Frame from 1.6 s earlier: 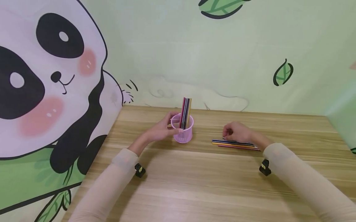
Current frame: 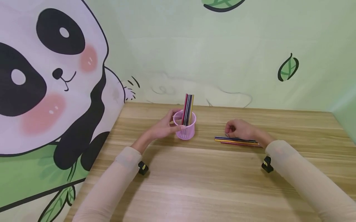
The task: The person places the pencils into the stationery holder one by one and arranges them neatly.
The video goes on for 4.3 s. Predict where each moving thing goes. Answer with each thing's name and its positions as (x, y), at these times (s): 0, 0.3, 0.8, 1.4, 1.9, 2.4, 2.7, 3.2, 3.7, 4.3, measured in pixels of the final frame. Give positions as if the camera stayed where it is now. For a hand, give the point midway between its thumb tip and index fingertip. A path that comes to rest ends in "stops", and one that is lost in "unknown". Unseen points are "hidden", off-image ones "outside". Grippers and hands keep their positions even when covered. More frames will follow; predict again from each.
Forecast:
gray-green pencil: (244, 139) (244, 139) (244, 139) (244, 129) (221, 111) (211, 108) (206, 105) (203, 98) (190, 104) (187, 115)
right hand: (221, 132) (221, 132) (221, 132) (218, 115) (208, 98) (201, 95) (197, 92) (199, 84) (193, 91) (187, 102)

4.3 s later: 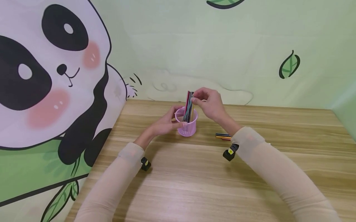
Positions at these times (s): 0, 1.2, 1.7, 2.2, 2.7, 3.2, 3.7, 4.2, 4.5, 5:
dark blue pencil: (226, 134) (226, 134) (226, 134) (226, 134) (241, 137) (239, 138) (237, 137) (236, 134) (230, 121) (215, 106)
right hand: (189, 99) (195, 107) (214, 127) (215, 131) (215, 130) (215, 130) (215, 132) (214, 126) (211, 112) (207, 91)

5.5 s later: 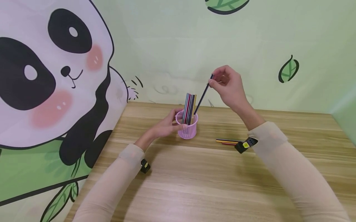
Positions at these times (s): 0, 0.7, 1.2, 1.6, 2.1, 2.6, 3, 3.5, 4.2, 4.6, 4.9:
dark blue pencil: (204, 94) (197, 111) stops
black pencil: (235, 141) (235, 141) (235, 141) (235, 141) (235, 141) (235, 141) (237, 141) (237, 139) (223, 108) (212, 96) (205, 93)
right hand: (206, 81) (196, 98) (196, 101) (195, 110) (208, 130) (213, 136) (213, 136) (213, 133) (216, 93) (211, 80) (208, 78)

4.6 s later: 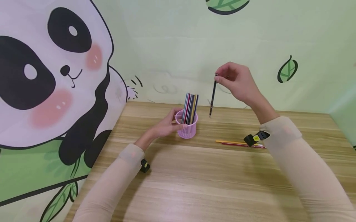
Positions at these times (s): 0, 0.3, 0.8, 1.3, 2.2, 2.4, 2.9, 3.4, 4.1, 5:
black pencil: (213, 96) (206, 93) (193, 107) (187, 109) stops
yellow pencil: (238, 143) (238, 143) (238, 143) (238, 143) (238, 143) (238, 143) (238, 143) (218, 144) (216, 143) (225, 130)
right hand: (211, 79) (208, 77) (193, 94) (188, 99) (194, 100) (201, 108) (212, 133) (213, 138) (213, 136) (206, 110)

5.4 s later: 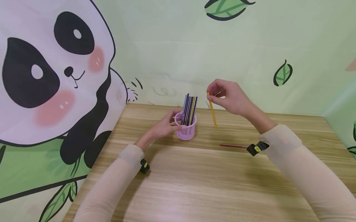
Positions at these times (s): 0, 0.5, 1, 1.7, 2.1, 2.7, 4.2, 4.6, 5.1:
yellow pencil: (212, 110) (201, 94) (189, 109) stops
red pencil: (241, 147) (241, 147) (241, 147) (241, 147) (241, 147) (241, 147) (241, 147) (224, 143) (227, 143)
right hand: (204, 97) (201, 82) (191, 94) (188, 103) (190, 101) (189, 101) (218, 140) (220, 143) (220, 143)

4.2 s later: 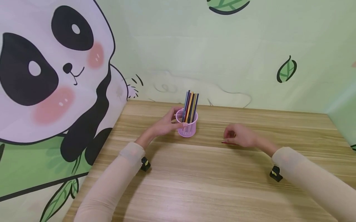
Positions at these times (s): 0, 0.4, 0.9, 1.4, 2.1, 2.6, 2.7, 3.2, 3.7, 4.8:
red pencil: (224, 142) (225, 142) (226, 143) (226, 143) (223, 137) (227, 124) (222, 119) (205, 106) (201, 100) (194, 112)
right hand: (219, 138) (221, 141) (222, 141) (222, 141) (219, 136) (211, 114) (209, 109) (197, 96) (196, 89) (192, 102)

